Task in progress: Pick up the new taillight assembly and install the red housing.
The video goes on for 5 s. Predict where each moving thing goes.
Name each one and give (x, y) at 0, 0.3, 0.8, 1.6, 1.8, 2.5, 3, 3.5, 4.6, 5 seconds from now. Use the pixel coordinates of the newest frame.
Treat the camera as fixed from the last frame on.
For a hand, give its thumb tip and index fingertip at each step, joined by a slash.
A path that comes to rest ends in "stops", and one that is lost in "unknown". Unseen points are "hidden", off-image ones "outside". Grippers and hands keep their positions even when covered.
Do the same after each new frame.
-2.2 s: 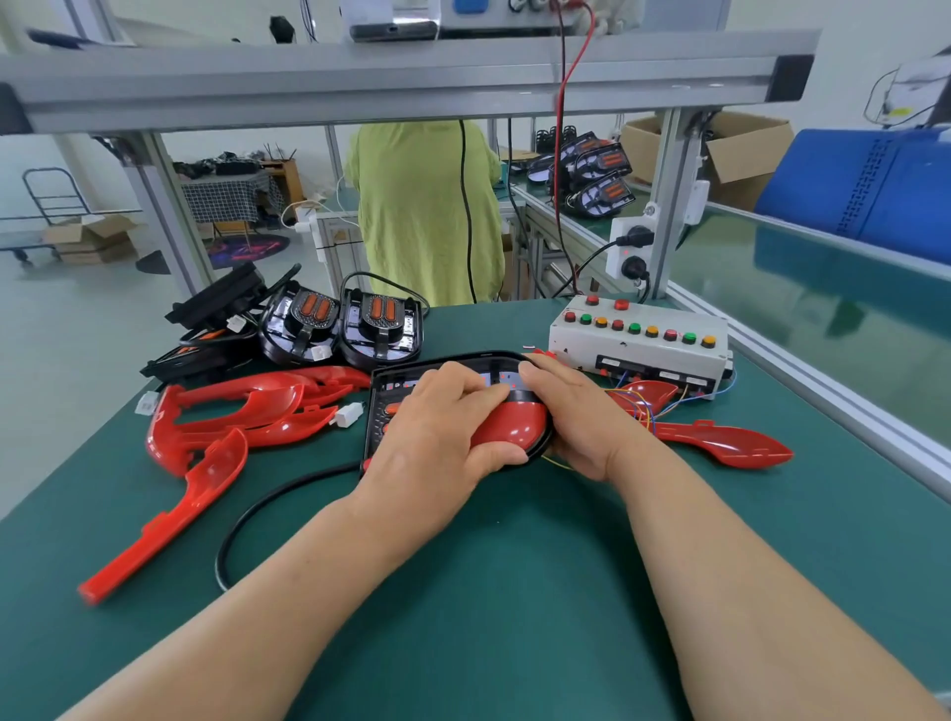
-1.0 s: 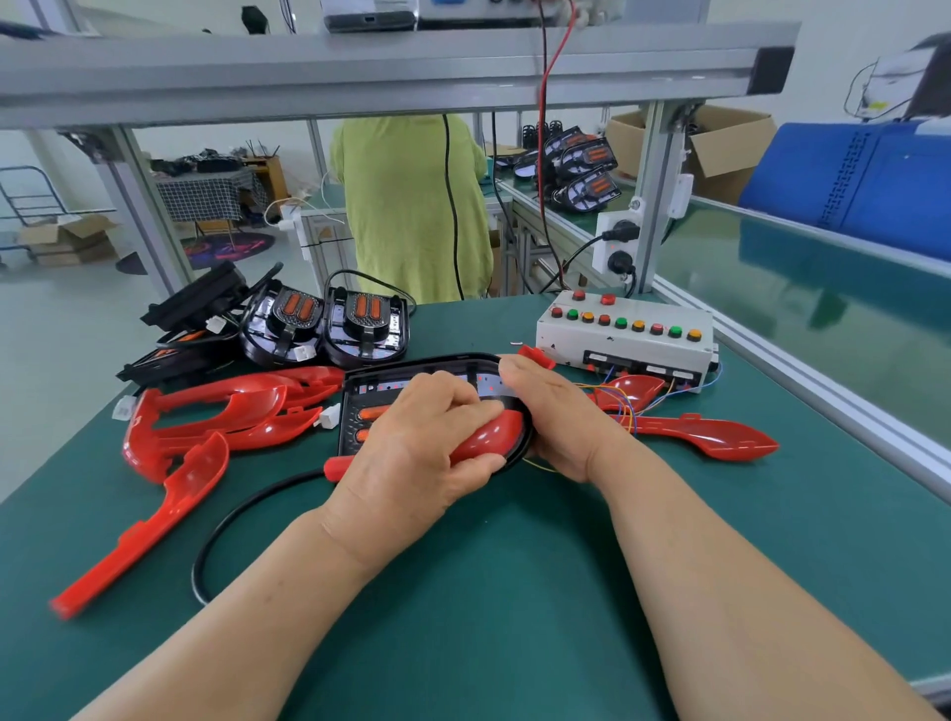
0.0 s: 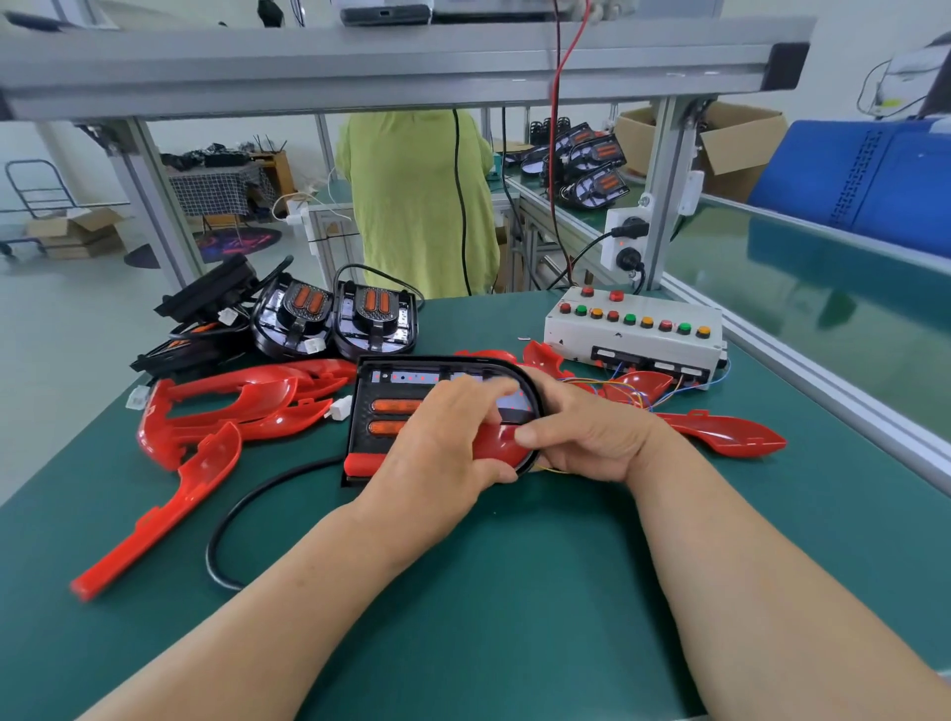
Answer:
black taillight assembly with cable: (428, 412) (423, 413) (451, 409) (452, 407) (454, 409) (456, 407) (490, 356) (464, 389) (456, 418) (451, 429)
red curved housing piece: (483, 446) (483, 444) (476, 444) (463, 447) (465, 449) (468, 447) (502, 378) (483, 416) (475, 448) (468, 467)
red curved housing piece: (175, 505) (175, 505) (175, 505) (175, 505) (175, 505) (175, 505) (175, 505) (185, 485) (441, 330) (453, 368)
left hand: (516, 472)/(519, 384) (515, 468)/(515, 357) (489, 438)/(467, 357) (371, 438)/(396, 447) (375, 445)/(396, 453) (383, 444)/(389, 459) (349, 382)/(370, 417) (197, 530)/(172, 498) (433, 344)/(446, 313) (435, 377)/(456, 343)
right hand: (503, 434)/(470, 379) (493, 441)/(471, 378) (491, 436)/(472, 373) (497, 427)/(479, 365) (497, 428)/(481, 365) (499, 426)/(481, 366) (551, 329)/(519, 342) (531, 331)/(492, 347) (528, 337)/(479, 368) (520, 341)/(472, 367)

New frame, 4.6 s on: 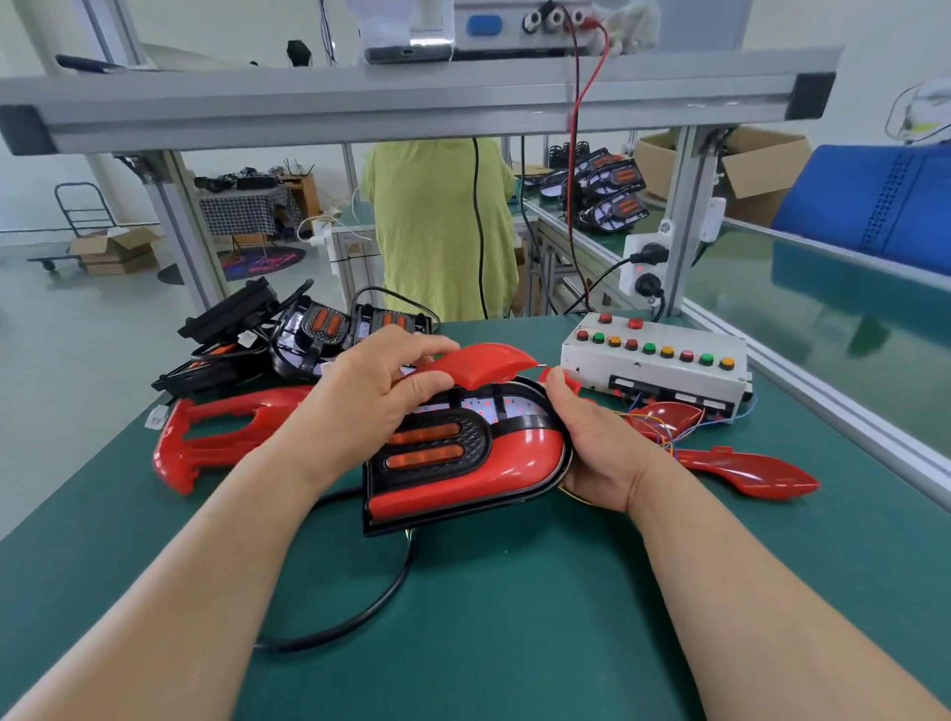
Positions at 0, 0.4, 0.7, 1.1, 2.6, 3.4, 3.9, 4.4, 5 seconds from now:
black taillight assembly with cable: (468, 449) (462, 461) (460, 466) (458, 468) (484, 451) (479, 455) (473, 451) (500, 423) (504, 413)
red curved housing piece: (487, 480) (480, 501) (476, 504) (474, 501) (500, 484) (495, 487) (488, 486) (515, 454) (516, 446)
red curved housing piece: (453, 367) (465, 405) (469, 412) (472, 417) (486, 404) (480, 408) (476, 404) (506, 383) (513, 373)
left hand: (446, 374)/(460, 343) (447, 407)/(470, 373) (458, 410)/(479, 376) (460, 416)/(483, 386) (406, 380)/(428, 416) (415, 399)/(418, 418) (406, 400)/(426, 417) (390, 390)/(408, 411) (427, 459)/(436, 450)
right hand: (544, 367)/(493, 397) (535, 372)/(486, 396) (529, 375)/(482, 394) (531, 375)/(485, 393) (511, 405)/(507, 396) (505, 412)/(503, 394) (512, 446)/(501, 392) (557, 374)/(533, 388) (565, 369)/(538, 383)

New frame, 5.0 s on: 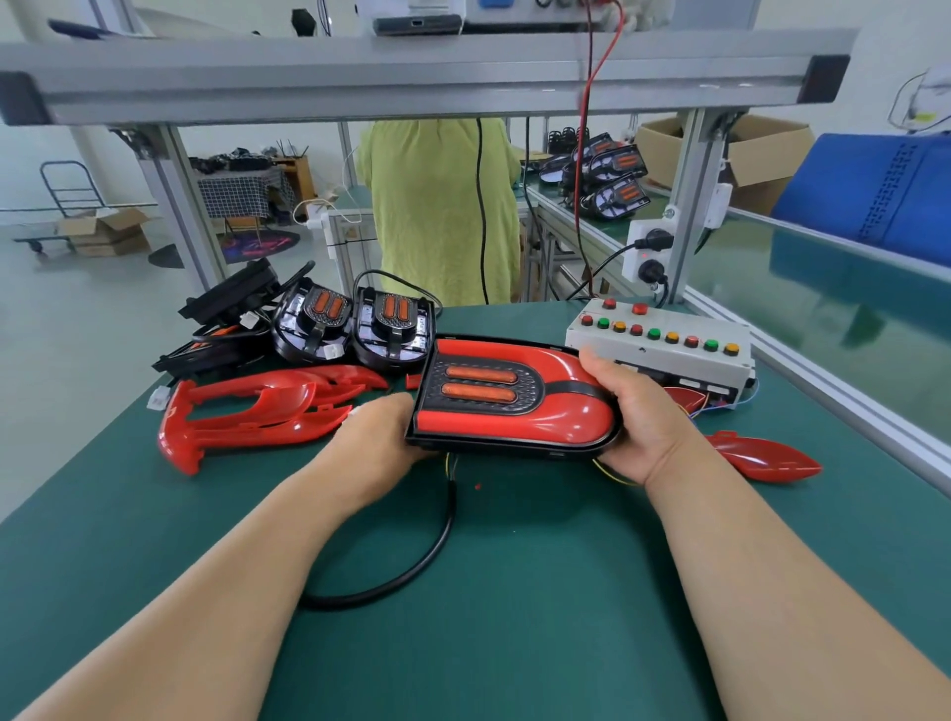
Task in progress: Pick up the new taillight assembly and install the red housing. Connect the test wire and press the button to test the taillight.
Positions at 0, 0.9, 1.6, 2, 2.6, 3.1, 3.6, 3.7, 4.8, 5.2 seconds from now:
black taillight assembly with cable: (513, 395) (487, 468) (491, 478) stops
red curved housing piece: (525, 428) (490, 514) (503, 492) stops
red curved housing piece: (523, 355) (513, 427) (517, 445) stops
colored test wires with white connector: (659, 410) (659, 410) (659, 410) (659, 410) (584, 400) (535, 371) (496, 399) (496, 399) (495, 407) (540, 413)
left hand: (433, 440)/(443, 432) (371, 358)/(393, 352) (429, 385)/(448, 369) (483, 412)/(495, 393) (429, 385)/(444, 387) (437, 385)/(453, 388) (459, 401)/(471, 391) (458, 400)/(472, 394) (463, 409)/(472, 400) (445, 402)/(457, 396)
right hand: (573, 352)/(546, 366) (522, 409)/(508, 414) (505, 393)/(492, 401) (494, 379)/(486, 374) (580, 415)/(590, 402) (537, 379)/(522, 357) (488, 399)/(483, 385) (488, 406)/(481, 390) (494, 398)/(496, 404) (532, 348)/(556, 325)

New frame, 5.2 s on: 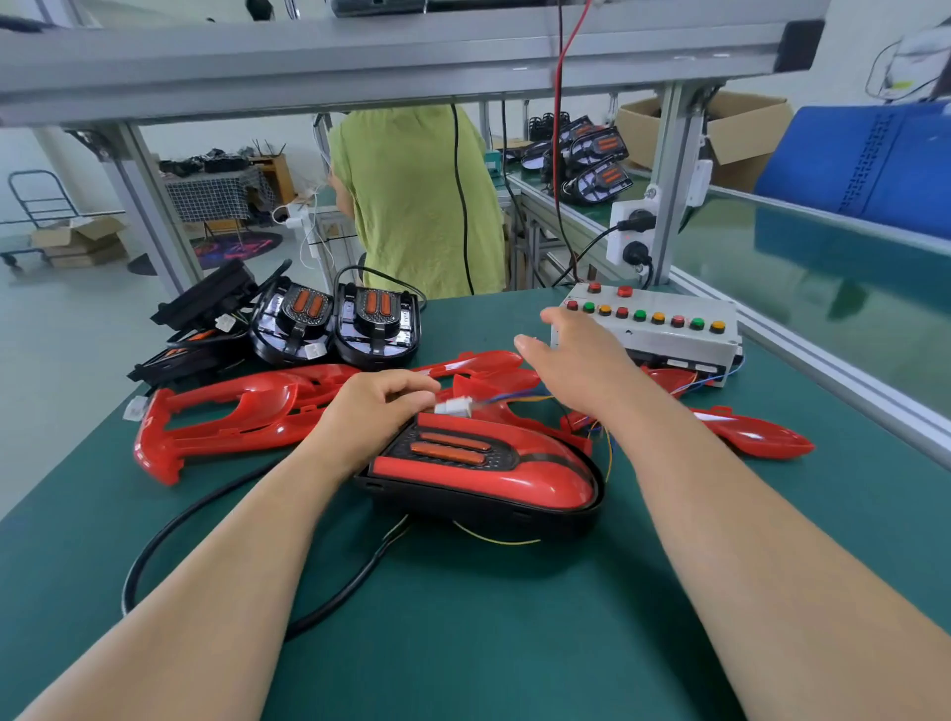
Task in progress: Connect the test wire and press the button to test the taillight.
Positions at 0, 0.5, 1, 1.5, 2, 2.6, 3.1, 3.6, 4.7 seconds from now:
colored test wires with white connector: (498, 400) (498, 400) (498, 400) (498, 400) (498, 400) (498, 400) (498, 400) (498, 400) (465, 392)
left hand: (431, 396)/(442, 389) (420, 413)/(447, 412) (418, 418)/(450, 413) (419, 421)/(448, 416) (426, 421)/(449, 417) (429, 423)/(450, 416) (427, 425)/(448, 418) (433, 427)/(452, 417) (422, 398)/(440, 394)
right hand: (516, 336)/(540, 311) (529, 350)/(558, 352) (539, 364)/(567, 348) (536, 364)/(558, 354) (584, 336)/(609, 300) (578, 345)/(607, 300) (581, 342)/(605, 297) (580, 346)/(604, 301) (470, 389)/(471, 391)

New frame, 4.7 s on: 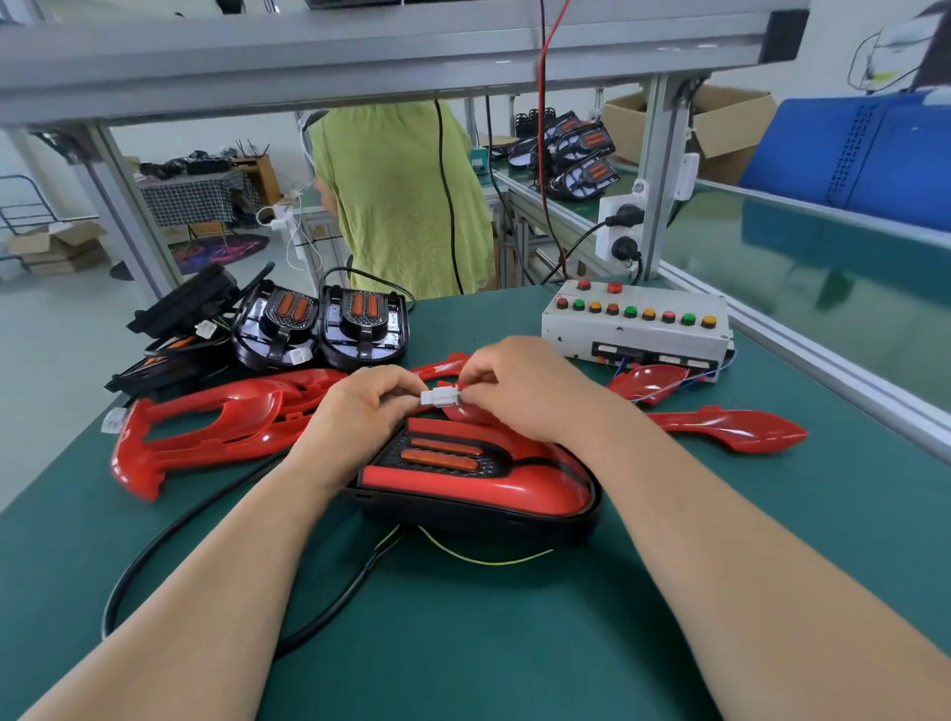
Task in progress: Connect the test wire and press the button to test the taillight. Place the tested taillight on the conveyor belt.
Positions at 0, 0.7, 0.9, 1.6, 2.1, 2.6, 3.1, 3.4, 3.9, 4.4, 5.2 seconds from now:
black taillight assembly with cable: (474, 477) (474, 477) (474, 477) (474, 477) (474, 477) (474, 477) (476, 476) (475, 478) (390, 305) (467, 313) (530, 286)
red curved housing piece: (486, 491) (486, 491) (486, 491) (486, 491) (486, 491) (486, 491) (490, 490) (484, 512) (415, 311) (493, 342) (537, 319)
red curved housing piece: (498, 439) (498, 439) (498, 439) (498, 439) (498, 439) (498, 439) (503, 438) (504, 435) (367, 262) (456, 267) (541, 248)
colored test wires with white connector: (453, 397) (464, 385) (463, 385) (460, 387) (464, 386) (516, 363) (548, 391) (792, 481) stops
left hand: (411, 402)/(429, 397) (436, 394)/(441, 383) (447, 395)/(448, 371) (452, 391)/(460, 388) (456, 393)/(464, 386) (413, 380)/(416, 380) (438, 411)/(430, 430) (432, 410)/(427, 432) (305, 315)/(333, 314) (358, 310)/(413, 302) (400, 346)/(405, 338)
right hand: (460, 391)/(461, 394) (442, 389)/(449, 382) (444, 390)/(445, 377) (444, 397)/(450, 394) (454, 400)/(455, 395) (510, 373)/(511, 371) (527, 387)/(542, 377) (531, 362)/(535, 354) (508, 280)/(496, 319) (488, 309)/(430, 333) (557, 290)/(473, 308)

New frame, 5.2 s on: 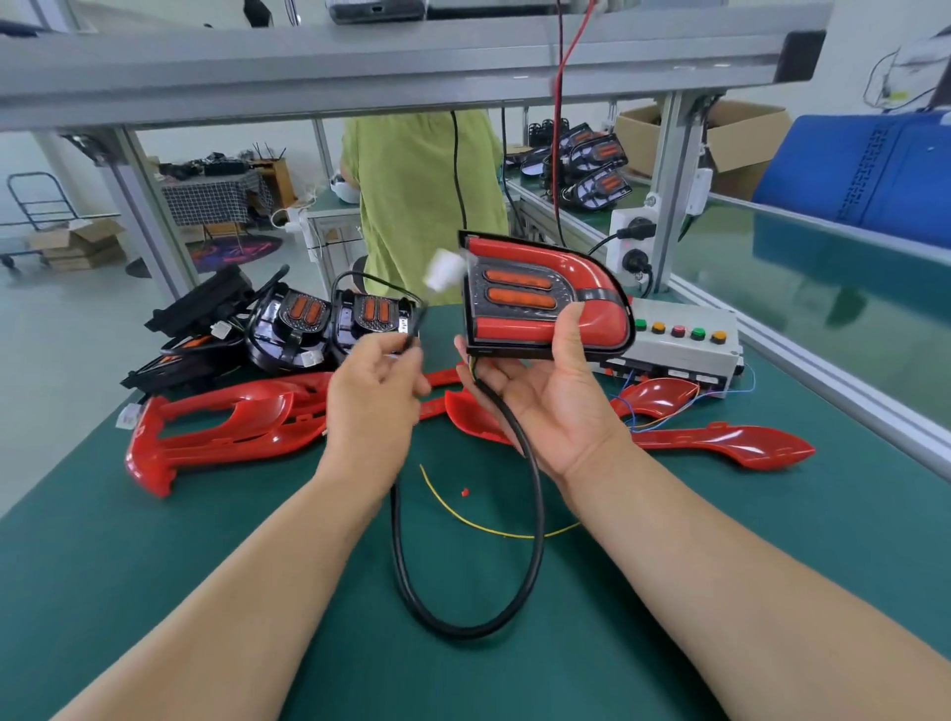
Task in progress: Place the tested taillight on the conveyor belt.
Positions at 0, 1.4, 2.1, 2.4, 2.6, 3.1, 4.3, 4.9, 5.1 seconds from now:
black taillight assembly with cable: (541, 297) (454, 352) (564, 354) (718, 351) (947, 336) hidden hidden hidden hidden
red curved housing piece: (547, 330) (517, 357) (615, 364) (762, 374) (931, 366) outside hidden hidden hidden
red curved housing piece: (553, 260) (407, 321) (504, 325) (629, 313) (781, 281) outside outside hidden hidden
left hand: (410, 352)/(416, 344) (374, 314)/(397, 305) (461, 336)/(485, 306) (563, 317)/(587, 286) (687, 295)/(709, 263) outside unknown
right hand: (568, 302)/(484, 317) (480, 337)/(437, 351) (573, 320)/(639, 238) (708, 342)/(694, 291) (852, 324)/(838, 306) outside unknown

